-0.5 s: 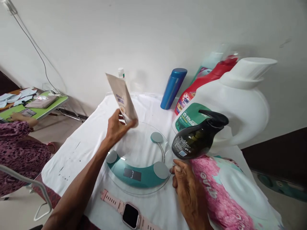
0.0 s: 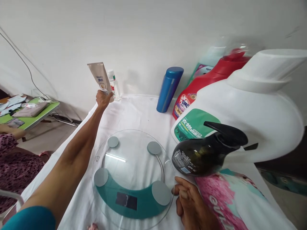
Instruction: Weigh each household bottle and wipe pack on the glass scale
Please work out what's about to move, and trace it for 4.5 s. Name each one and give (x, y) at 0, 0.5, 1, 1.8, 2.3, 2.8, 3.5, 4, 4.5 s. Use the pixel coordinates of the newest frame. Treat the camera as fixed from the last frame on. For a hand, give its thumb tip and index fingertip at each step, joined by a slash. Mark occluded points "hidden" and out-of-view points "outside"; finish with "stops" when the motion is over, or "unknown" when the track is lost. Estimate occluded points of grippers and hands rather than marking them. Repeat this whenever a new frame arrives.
beige Rejoice tube: (101, 79) (107, 83) (105, 85) stops
blue shampoo bottle: (169, 89) (169, 89) (170, 89) (133, 102) (123, 146) stops
left hand: (113, 95)/(105, 94) (118, 97)/(106, 91) (175, 83)/(169, 84) (138, 103)/(123, 100) (133, 159)/(116, 145) (85, 142)/(94, 136) (92, 141)/(98, 140) (92, 142)/(99, 141) (103, 155)/(101, 137)

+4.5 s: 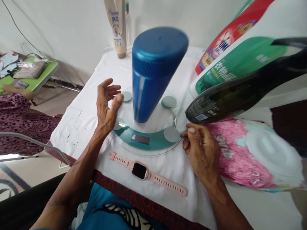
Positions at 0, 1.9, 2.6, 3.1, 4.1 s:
blue shampoo bottle: (153, 77) (138, 12) (135, 23) stops
dark pump bottle: (233, 95) (233, 95) (240, 89) (204, 46) (158, 88)
left hand: (125, 94)/(118, 81) (176, 6)/outside (233, 118)/(220, 93) (214, 90)/(196, 59) (102, 89)/(109, 92)

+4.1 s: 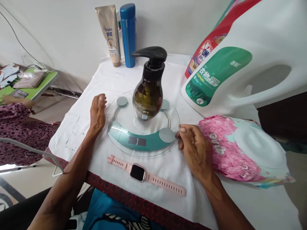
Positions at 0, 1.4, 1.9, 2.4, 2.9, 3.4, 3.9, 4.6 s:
dark pump bottle: (148, 93) (148, 93) (148, 93) (109, 40) (111, 42) (117, 39) (115, 34) (115, 34)
white jug with green label: (249, 61) (249, 61) (249, 61) (249, 61) (249, 61) (249, 61) (249, 61) (232, 27)
left hand: (99, 95)/(106, 98) (113, 98)/(110, 94) (163, 115)/(142, 85) (132, 62)/(109, 55) (121, 53)/(108, 48) (131, 49)/(108, 38) outside (291, 7)/(235, 55)
right hand: (182, 127)/(178, 130) (182, 126)/(177, 131) (183, 125)/(177, 130) (184, 125)/(177, 130) (184, 126)/(178, 127) (184, 124)/(177, 127) (186, 129)/(180, 137) (186, 125)/(180, 129)

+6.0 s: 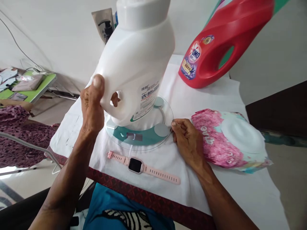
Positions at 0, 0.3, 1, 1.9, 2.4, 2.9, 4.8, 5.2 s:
white jug with green label: (137, 67) (138, 68) (138, 68) (138, 68) (131, 63) (84, 45) (100, 53) (100, 53)
red OMO detergent bottle: (223, 43) (223, 43) (223, 43) (223, 43) (223, 43) (223, 43) hidden (219, 50)

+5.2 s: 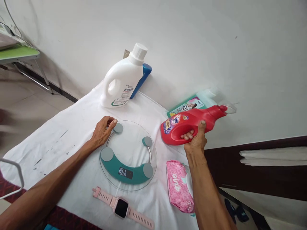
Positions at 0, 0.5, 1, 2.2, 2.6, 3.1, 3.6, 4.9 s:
red OMO detergent bottle: (191, 125) (195, 135) (167, 135) (167, 138) (167, 138) (167, 138) (165, 138) hidden
right hand: (204, 120)/(194, 133) (241, 147)/(206, 157) (188, 148)/(175, 162) (171, 175)/(160, 159) (170, 174)/(160, 159) (189, 176)/(172, 157) (166, 154)/(173, 164) unknown

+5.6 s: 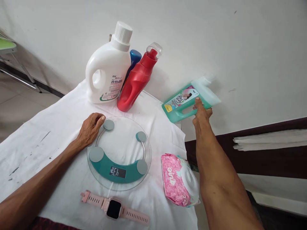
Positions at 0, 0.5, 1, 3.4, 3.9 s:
translucent green detergent bottle: (188, 102) (190, 109) (180, 125) (161, 124) (161, 124)
right hand: (197, 99)/(201, 103) (194, 104)/(200, 107) (207, 139)/(222, 155) unknown

